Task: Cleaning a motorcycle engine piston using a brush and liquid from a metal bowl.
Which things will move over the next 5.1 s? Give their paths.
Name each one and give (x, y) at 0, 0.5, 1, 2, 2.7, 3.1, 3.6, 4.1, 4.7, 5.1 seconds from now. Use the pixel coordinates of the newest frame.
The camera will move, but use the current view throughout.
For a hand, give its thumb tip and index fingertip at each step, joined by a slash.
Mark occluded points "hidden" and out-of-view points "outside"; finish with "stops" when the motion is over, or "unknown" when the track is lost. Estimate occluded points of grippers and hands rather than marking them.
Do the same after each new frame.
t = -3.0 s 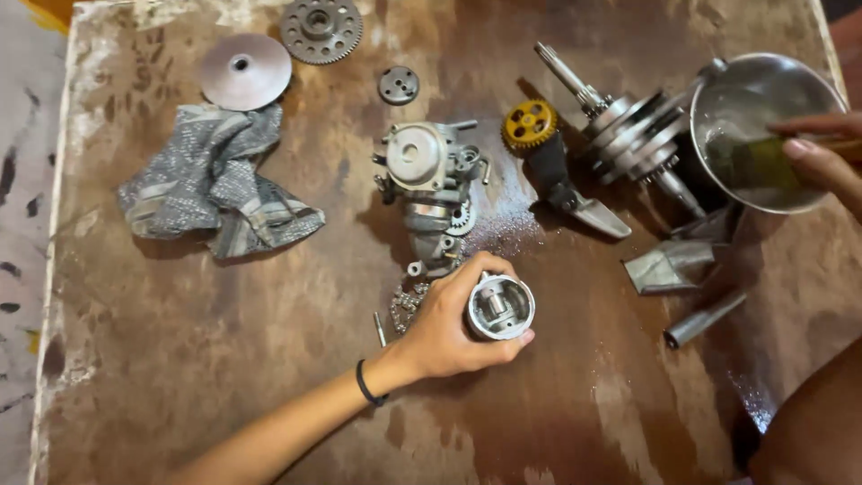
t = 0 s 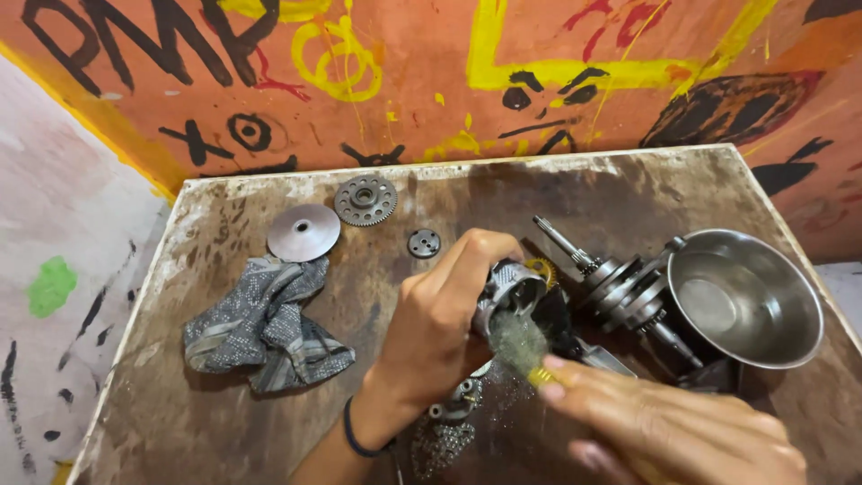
silver engine piston: (509, 296) (497, 294) (493, 289) (456, 279) (495, 271) (502, 279) (528, 309) (538, 327) (505, 345) (501, 346)
yellow-handled paintbrush: hidden hidden hidden (576, 332) (632, 336) (668, 326) (690, 321) (697, 336) (653, 359) (592, 434)
left hand: (513, 307)/(513, 249) (507, 300)/(504, 247) (531, 326)/(495, 243) (427, 256)/(460, 242) (508, 311)/(491, 221) (522, 353)/(517, 233) (550, 378)/(537, 281) (556, 401)/(556, 295) (516, 409)/(528, 311) (491, 388)/(515, 308)

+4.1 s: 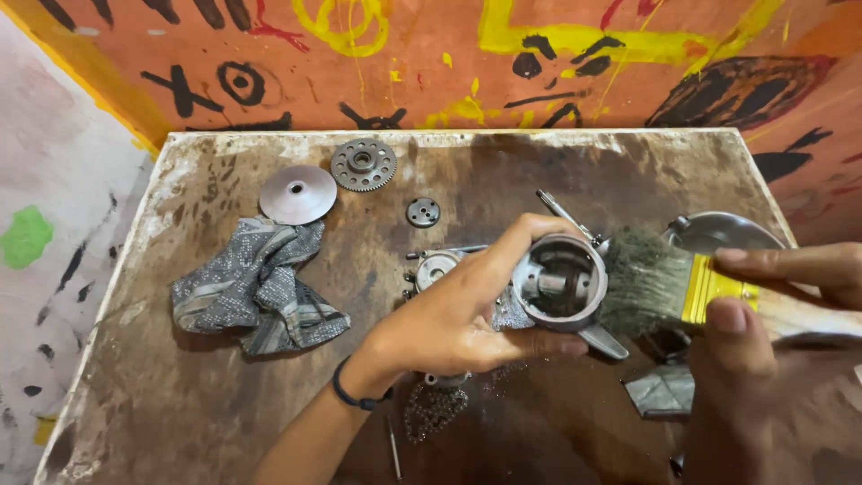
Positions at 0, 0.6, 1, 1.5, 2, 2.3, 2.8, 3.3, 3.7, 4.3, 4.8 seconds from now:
silver engine piston: (559, 282) (524, 300) (517, 302) (512, 300) (524, 306) (532, 312) (540, 320) (545, 319) (535, 317) (534, 326) (535, 345)
yellow-handled paintbrush: (721, 294) (672, 317) (611, 390) (645, 339) (661, 334) (691, 327) (659, 414) (677, 430) (675, 380) (683, 389) (687, 424)
left hand: (576, 357)/(580, 249) (533, 365)/(550, 265) (504, 344)/(535, 262) (504, 342)/(540, 259) (491, 337)/(547, 259) (524, 360)/(555, 263) (501, 357)/(556, 276) (498, 348)/(563, 272) (513, 358)/(556, 267) (487, 352)/(558, 274) (500, 367)/(564, 291)
right hand: (723, 324)/(732, 288) (648, 338)/(695, 287) (588, 380)/(629, 321) (615, 376)/(644, 313) (623, 438)/(644, 349) (647, 453)/(655, 364) (640, 430)/(667, 345) (671, 468)/(666, 377) (615, 390)/(656, 317) (652, 443)/(677, 355) (670, 455)/(670, 371)

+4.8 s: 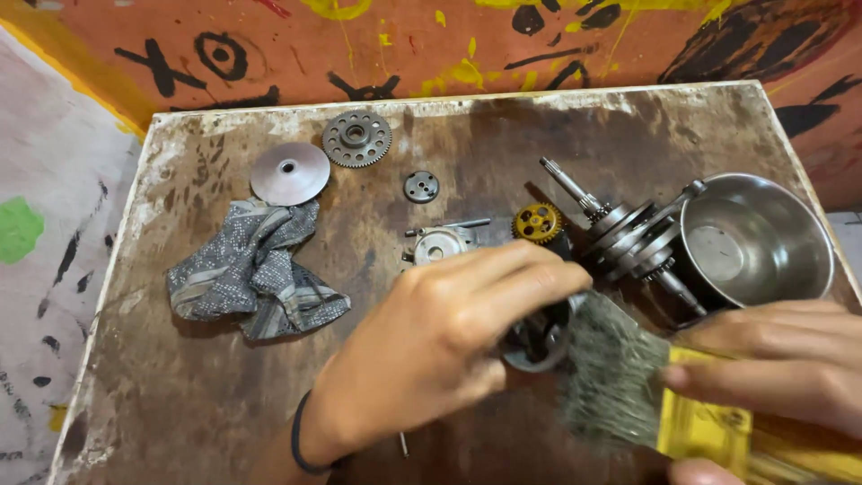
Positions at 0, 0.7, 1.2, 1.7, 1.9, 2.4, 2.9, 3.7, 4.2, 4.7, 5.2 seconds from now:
silver engine piston: (543, 334) (554, 327) (571, 367) (580, 326) (569, 316) (573, 325) (573, 245) (567, 300) (557, 275) (581, 308) (562, 299)
yellow-handled paintbrush: (707, 411) (745, 351) (777, 395) (680, 438) (733, 401) (706, 446) (708, 364) (731, 354) (649, 380) (683, 415) (714, 363)
left hand: (504, 356)/(576, 276) (545, 385)/(573, 271) (583, 429)/(586, 313) (520, 342)/(586, 274) (520, 338)/(588, 260) (520, 341)/(595, 273) (584, 312)/(592, 190) (527, 326)/(597, 232) (515, 319)/(569, 204) (542, 332)/(600, 246) (527, 328)/(578, 239)
right hand: (687, 442)/(690, 356) (715, 458)/(687, 394) (771, 377)/(751, 364) (667, 483)/(657, 395) (699, 442)/(693, 348) outside/(666, 400) (673, 426)/(688, 320) (677, 416)/(696, 329) (612, 421)/(639, 340) (695, 405)/(717, 319) (673, 415)/(683, 334)

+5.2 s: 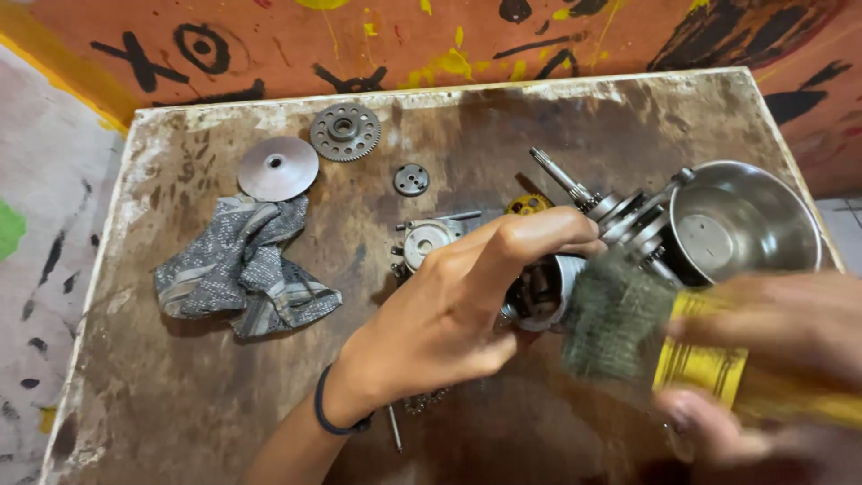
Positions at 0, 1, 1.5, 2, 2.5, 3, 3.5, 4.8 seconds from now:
silver engine piston: (550, 291) (550, 288) (551, 278) (535, 282) (526, 269) (536, 287) (557, 303) (535, 233)
yellow-handled paintbrush: (706, 353) (735, 351) (698, 377) (642, 373) (648, 343) (693, 323) (684, 386) (637, 345)
left hand: (516, 321)/(563, 229) (514, 327)/(555, 225) (508, 325)/(566, 213) (498, 307)/(555, 236) (521, 303)/(545, 170) (521, 325)/(564, 204) (522, 341)/(594, 234) (521, 273)/(537, 227)
right hand: (665, 406)/(674, 324) (647, 455)/(672, 362) (681, 435)/(696, 349) (595, 408)/(628, 334) (577, 434)/(600, 366) (602, 406)/(628, 343) (652, 404)/(664, 339) (616, 329)/(651, 269)

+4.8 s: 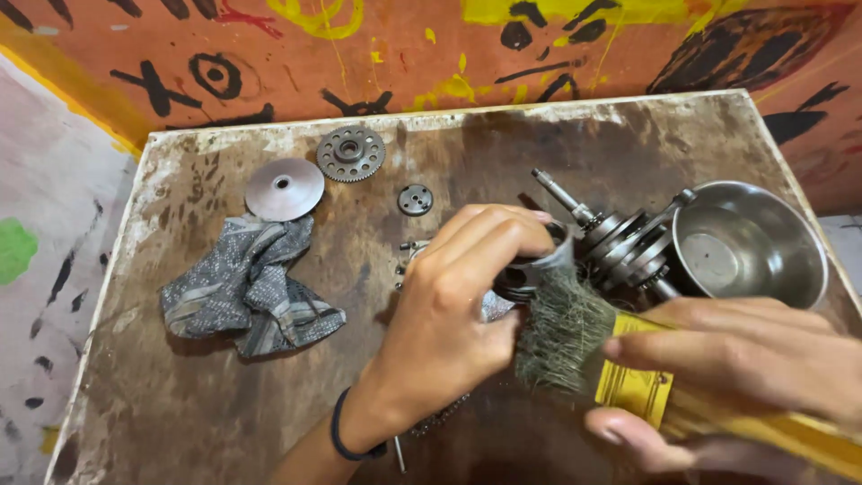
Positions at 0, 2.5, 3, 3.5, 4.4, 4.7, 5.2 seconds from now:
silver engine piston: (536, 263) (509, 288) (515, 280) (526, 286) (525, 299) (527, 294) (522, 289)
yellow-handled paintbrush: (640, 373) hidden hidden (681, 334) (674, 370) (671, 364) (577, 427)
left hand: (524, 302)/(538, 258) (482, 304)/(508, 271) (478, 305)/(508, 270) (492, 312)/(528, 277) (500, 322)/(536, 286) (502, 317)/(530, 281) (493, 299)/(526, 271)

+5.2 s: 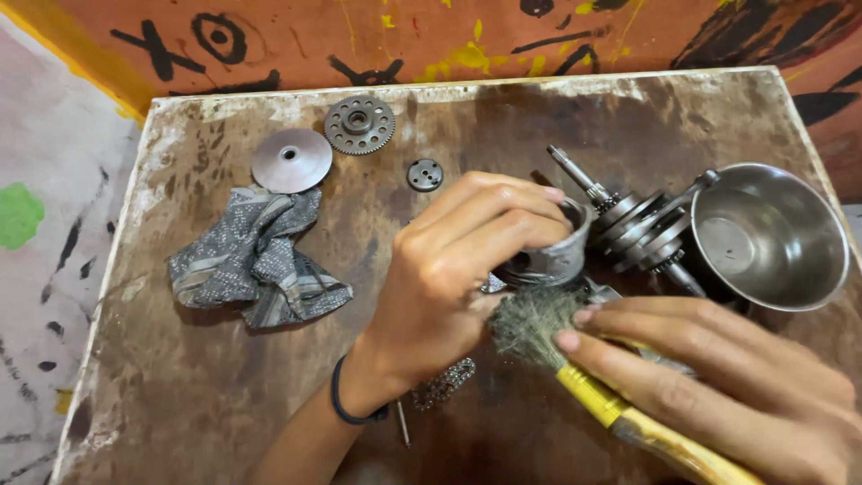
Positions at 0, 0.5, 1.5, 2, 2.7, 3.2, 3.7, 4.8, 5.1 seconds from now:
silver engine piston: (545, 249) (527, 238) (518, 243) (516, 258) (530, 266) (524, 269) (524, 269) (534, 239) (541, 245)
yellow-handled paintbrush: (598, 393) (598, 377) (611, 390) (640, 350) (605, 447) (607, 453) (630, 429) (756, 284) (763, 242)
left hand: (513, 260)/(552, 230) (517, 263)/(535, 230) (488, 272)/(562, 174) (516, 270)/(557, 183) (512, 272)/(568, 192) (512, 282)/(570, 201) (538, 275)/(566, 194) (497, 271)/(548, 202) (506, 273)/(553, 213)
right hand: (633, 417)/(602, 315) (645, 389)/(601, 297) (624, 392)/(596, 295) (651, 412)/(621, 289) (635, 418)/(604, 343) (633, 428)/(593, 347) (620, 437)/(585, 378) (719, 309)/(714, 232) (733, 266)/(752, 216)

